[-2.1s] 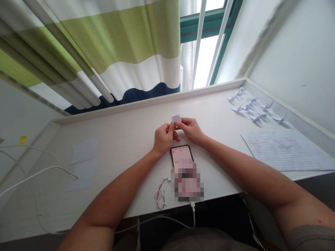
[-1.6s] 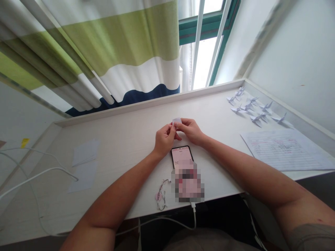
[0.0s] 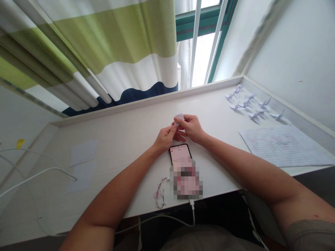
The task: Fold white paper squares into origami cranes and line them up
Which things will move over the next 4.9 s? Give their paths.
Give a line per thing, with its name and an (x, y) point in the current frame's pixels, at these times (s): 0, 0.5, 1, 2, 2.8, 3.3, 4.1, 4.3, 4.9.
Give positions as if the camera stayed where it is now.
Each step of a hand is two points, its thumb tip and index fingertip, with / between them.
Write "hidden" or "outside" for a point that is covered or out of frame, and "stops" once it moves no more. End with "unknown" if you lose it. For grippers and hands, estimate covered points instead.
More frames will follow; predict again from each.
small folded white paper: (179, 120) (180, 118) (179, 119) (178, 120) (175, 117) (170, 119) stops
left hand: (179, 124)/(183, 132) (181, 126)/(174, 126) (180, 125)/(177, 128) (181, 125)/(180, 131) (173, 125)/(171, 119) (172, 121)/(167, 117) (177, 125)/(172, 122) (176, 124)/(172, 123) (174, 121)/(169, 123)
right hand: (173, 117)/(176, 124) (175, 114)/(176, 121) (173, 116)/(175, 123) (174, 115)/(175, 123) (174, 119)/(175, 123) (171, 122)/(175, 118) (173, 119)/(174, 116) (173, 120)/(173, 117) (172, 122)/(176, 121)

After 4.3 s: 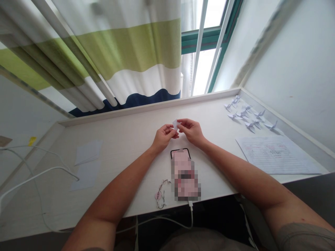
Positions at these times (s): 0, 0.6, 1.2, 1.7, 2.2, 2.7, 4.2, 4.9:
small folded white paper: (176, 125) (175, 125) (173, 128) (174, 130) (174, 133) stops
left hand: (179, 129)/(174, 128) (176, 127)/(171, 128) (175, 129)/(171, 127) (170, 131)/(171, 126) (170, 133)/(172, 134) (174, 138)/(174, 136) (174, 135)/(176, 132) (174, 136)/(177, 136)
right hand: (176, 125)/(176, 122) (175, 127)/(178, 127) (175, 129)/(175, 129) (176, 130)/(175, 130) (176, 135)/(174, 135) (176, 136)/(175, 139) (178, 134)/(174, 128) (178, 134)/(176, 128)

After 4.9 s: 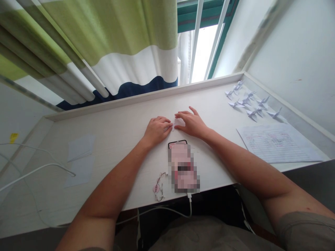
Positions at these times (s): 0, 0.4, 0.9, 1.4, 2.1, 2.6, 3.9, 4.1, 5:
left hand: (171, 127)/(174, 127) (171, 127)/(173, 128) (170, 129)/(170, 131) (170, 128)/(165, 124) (170, 129)/(165, 129) (171, 129)/(168, 126) stops
right hand: (176, 125)/(173, 120) (172, 130)/(171, 126) (172, 131)/(168, 125) (173, 131)/(167, 121) (175, 129)/(170, 127) stops

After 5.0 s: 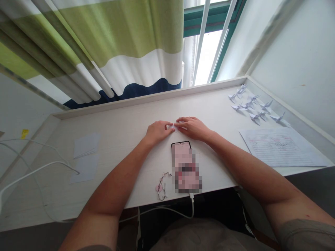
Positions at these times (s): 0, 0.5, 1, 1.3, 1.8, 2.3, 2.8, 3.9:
right hand: (177, 128)/(173, 127) (178, 129)/(174, 127) (176, 130)/(173, 125) (178, 131)/(175, 132) (177, 128)/(176, 130) (177, 122)/(177, 124) (177, 128)/(176, 126) (175, 124)/(180, 126)

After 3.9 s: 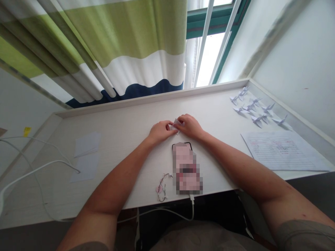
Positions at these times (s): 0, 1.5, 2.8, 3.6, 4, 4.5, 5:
small folded white paper: (176, 124) (178, 128) (175, 122) (175, 127) (175, 130) stops
left hand: (176, 131)/(174, 127) (174, 125)/(177, 119) (176, 117)/(176, 118) (181, 123)/(178, 124) (180, 127)/(178, 128) (180, 130)/(178, 130) (182, 129)/(176, 127)
right hand: (176, 125)/(181, 127) (176, 122)/(178, 122) (176, 119)/(178, 120) (181, 126)/(178, 129) (182, 125)/(178, 127) (179, 131)/(179, 131) (178, 127)/(179, 128)

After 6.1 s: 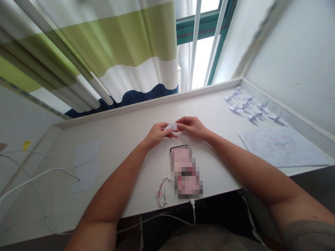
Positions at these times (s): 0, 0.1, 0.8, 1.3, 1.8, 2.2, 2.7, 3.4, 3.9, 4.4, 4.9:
small folded white paper: (172, 128) (172, 128) (174, 130) (175, 129) (176, 128) (176, 128) (175, 127) (176, 123) (173, 122) (170, 118) (169, 121)
left hand: (178, 129)/(176, 129) (178, 129)/(176, 129) (178, 128)/(177, 131) (177, 125)/(176, 130) (180, 129)/(178, 131) (180, 129)/(179, 130) (181, 128)/(179, 128) (179, 124)/(175, 132) (179, 128)/(177, 122) (172, 120)/(174, 124) (173, 122)/(173, 125)
right hand: (175, 126)/(175, 125) (175, 125)/(175, 126) (175, 124)/(179, 130) (175, 123)/(179, 129) (182, 113)/(182, 127) (177, 120)/(180, 127) (174, 122)/(179, 126) (173, 120)/(180, 127) (174, 115)/(175, 125) (171, 126)/(171, 125) (171, 126)/(169, 126)

